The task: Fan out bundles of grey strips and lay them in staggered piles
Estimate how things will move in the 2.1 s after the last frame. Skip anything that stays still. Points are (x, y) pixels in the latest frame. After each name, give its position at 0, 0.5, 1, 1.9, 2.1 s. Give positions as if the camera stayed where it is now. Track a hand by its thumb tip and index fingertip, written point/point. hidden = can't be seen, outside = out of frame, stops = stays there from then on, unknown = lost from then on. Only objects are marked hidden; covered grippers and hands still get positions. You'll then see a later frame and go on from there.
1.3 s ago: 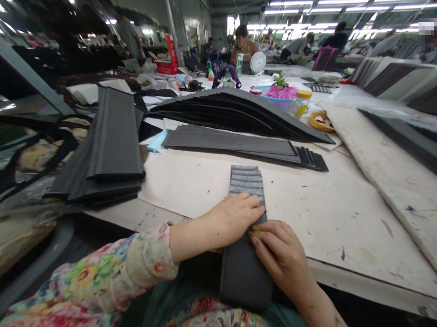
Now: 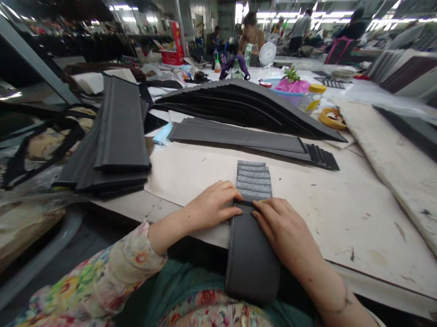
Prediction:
left hand: (242, 212)/(244, 203) (230, 201)/(237, 196) (243, 192)/(240, 194) (260, 198)/(269, 201) (264, 205)/(267, 207)
right hand: (256, 216)/(252, 206) (248, 218)/(243, 204) (251, 224)/(247, 206) (258, 226)/(249, 214) (257, 226)/(249, 215)

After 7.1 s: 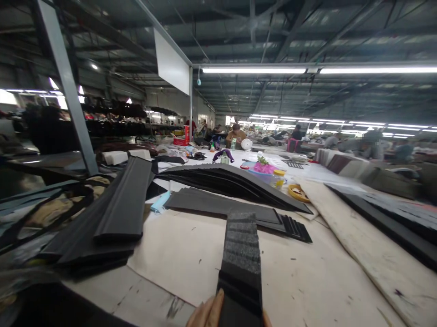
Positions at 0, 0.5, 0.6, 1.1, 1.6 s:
bundle of dark grey strips with fanned light grey ends: (241, 286) (260, 282) (263, 281) (295, 274) (225, 254)

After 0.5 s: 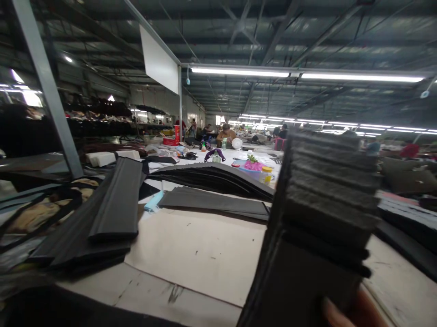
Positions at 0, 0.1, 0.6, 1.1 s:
bundle of dark grey strips with fanned light grey ends: (251, 262) (254, 261) (278, 248) (220, 242)

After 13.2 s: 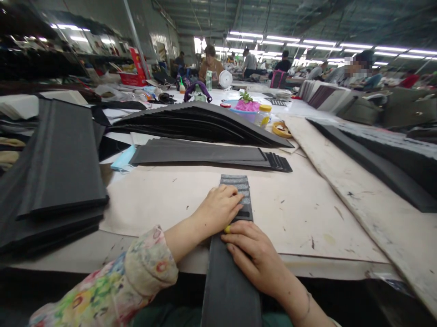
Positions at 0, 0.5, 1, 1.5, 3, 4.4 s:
left hand: (242, 207)/(245, 199) (249, 200)/(248, 200) (250, 200)/(253, 191) (241, 208)/(246, 197) (234, 208)/(238, 207) (218, 185)/(223, 185)
right hand: (232, 248)/(220, 241) (232, 248)/(220, 241) (233, 246)/(221, 240) (232, 247)/(220, 240) (239, 215)/(237, 197) (230, 215)/(224, 206)

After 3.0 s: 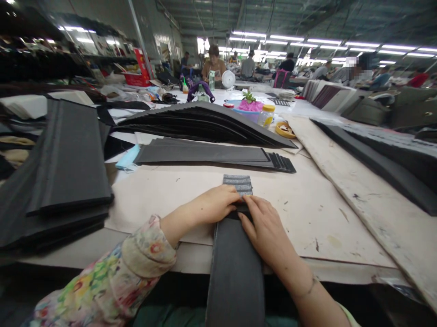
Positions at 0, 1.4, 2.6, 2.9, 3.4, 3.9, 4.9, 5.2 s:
left hand: (237, 208)/(241, 207) (222, 185)/(227, 185) (235, 184)/(241, 184) (247, 194)/(257, 188) (243, 198)/(248, 198) (241, 200)/(247, 202) (222, 203)/(231, 203) (212, 201)/(225, 201)
right hand: (243, 215)/(241, 197) (233, 215)/(228, 206) (236, 213)/(230, 205) (238, 213)/(230, 208) (241, 213)/(234, 214) (242, 214)/(236, 217) (233, 203)/(233, 203) (234, 203)/(235, 205)

